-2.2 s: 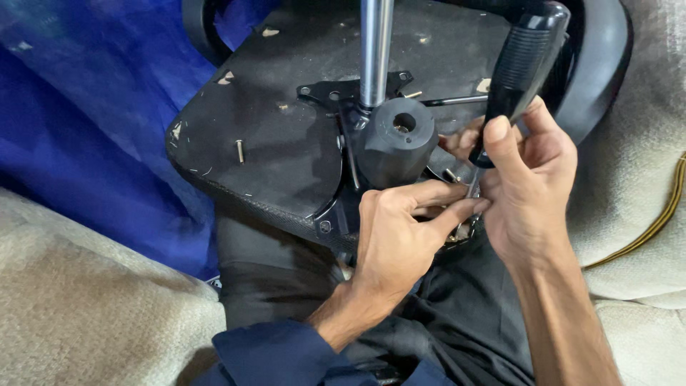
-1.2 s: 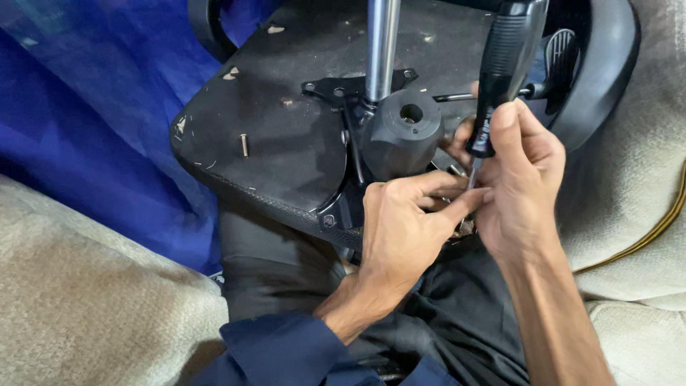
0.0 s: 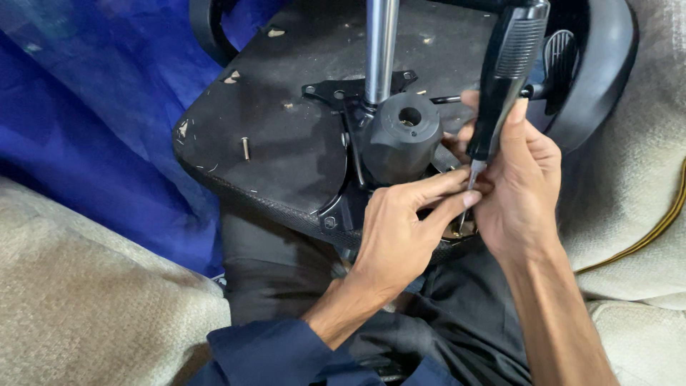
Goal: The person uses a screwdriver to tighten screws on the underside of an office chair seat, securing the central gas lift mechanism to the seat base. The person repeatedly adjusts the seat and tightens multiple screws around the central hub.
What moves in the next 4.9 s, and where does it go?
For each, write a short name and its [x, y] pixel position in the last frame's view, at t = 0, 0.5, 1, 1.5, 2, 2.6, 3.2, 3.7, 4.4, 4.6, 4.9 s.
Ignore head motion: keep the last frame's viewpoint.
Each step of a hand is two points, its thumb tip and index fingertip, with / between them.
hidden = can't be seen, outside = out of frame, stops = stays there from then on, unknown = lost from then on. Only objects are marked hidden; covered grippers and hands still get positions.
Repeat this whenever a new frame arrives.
black-handled screwdriver: [498, 94] [487, 95] [480, 96] [478, 90] [466, 92] stops
black office chair seat: [364, 118] [364, 118] [364, 118] [364, 118] [364, 118] [364, 118] [369, 114] [373, 117] [378, 112] [379, 112] [383, 109]
left hand: [472, 196]/[472, 166] [479, 197]/[470, 177] [474, 187]/[476, 171] [473, 180]/[476, 164] [466, 184]/[469, 176] [419, 192]/[381, 176] [418, 165]/[357, 129] [416, 164]/[359, 128] [405, 162]/[360, 124] [405, 163]/[361, 123] [412, 163]/[365, 124]
right hand: [519, 105]/[470, 102] [485, 118]/[468, 94] [505, 107]/[458, 105] [466, 119]/[458, 92] [482, 116]/[460, 85] [477, 125]/[462, 89] [458, 130]/[456, 91] [461, 126]/[451, 91] [458, 120]/[446, 82] stops

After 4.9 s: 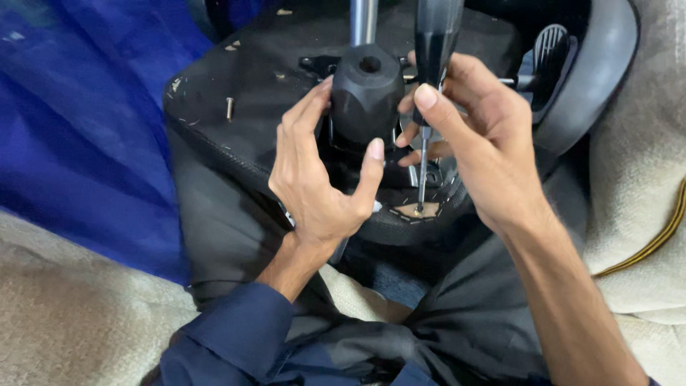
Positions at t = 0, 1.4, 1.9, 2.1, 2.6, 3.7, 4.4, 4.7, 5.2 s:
black-handled screwdriver: [432, 66] [437, 77] [432, 75] [433, 70] [447, 68] [421, 77] [447, 76] [439, 78] [433, 70]
left hand: [374, 145]/[322, 96] [422, 162]/[428, 153] [426, 164]/[418, 165] [427, 161]/[434, 159] [430, 170]/[440, 169] [421, 168]/[424, 168] [417, 174]/[418, 164] [420, 171]/[417, 162] [415, 160]/[425, 160]
right hand: [421, 93]/[410, 63] [446, 109]/[421, 77] [420, 104]/[416, 79] [438, 102]/[416, 86] [472, 75]/[426, 78] [408, 111]/[401, 80] [449, 98]/[415, 88] [434, 111]/[434, 70] [459, 93]/[408, 81]

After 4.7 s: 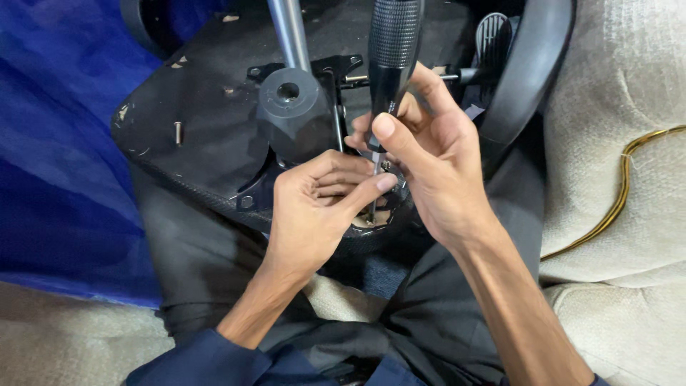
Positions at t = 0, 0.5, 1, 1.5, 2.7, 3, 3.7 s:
black-handled screwdriver: [388, 86] [381, 79] [372, 82] [377, 81] [358, 78] [374, 79] [369, 89]
left hand: [383, 179]/[381, 169] [377, 169]/[390, 166] [376, 172]/[391, 161] [380, 177]/[390, 165] [369, 163]/[387, 151] [378, 169]/[386, 160] [385, 180]/[391, 174]
right hand: [385, 121]/[383, 76] [408, 100]/[359, 90] [376, 122]/[371, 87] [407, 104]/[364, 98] [374, 91]/[346, 77] [353, 94]/[339, 69] [393, 91]/[344, 95]

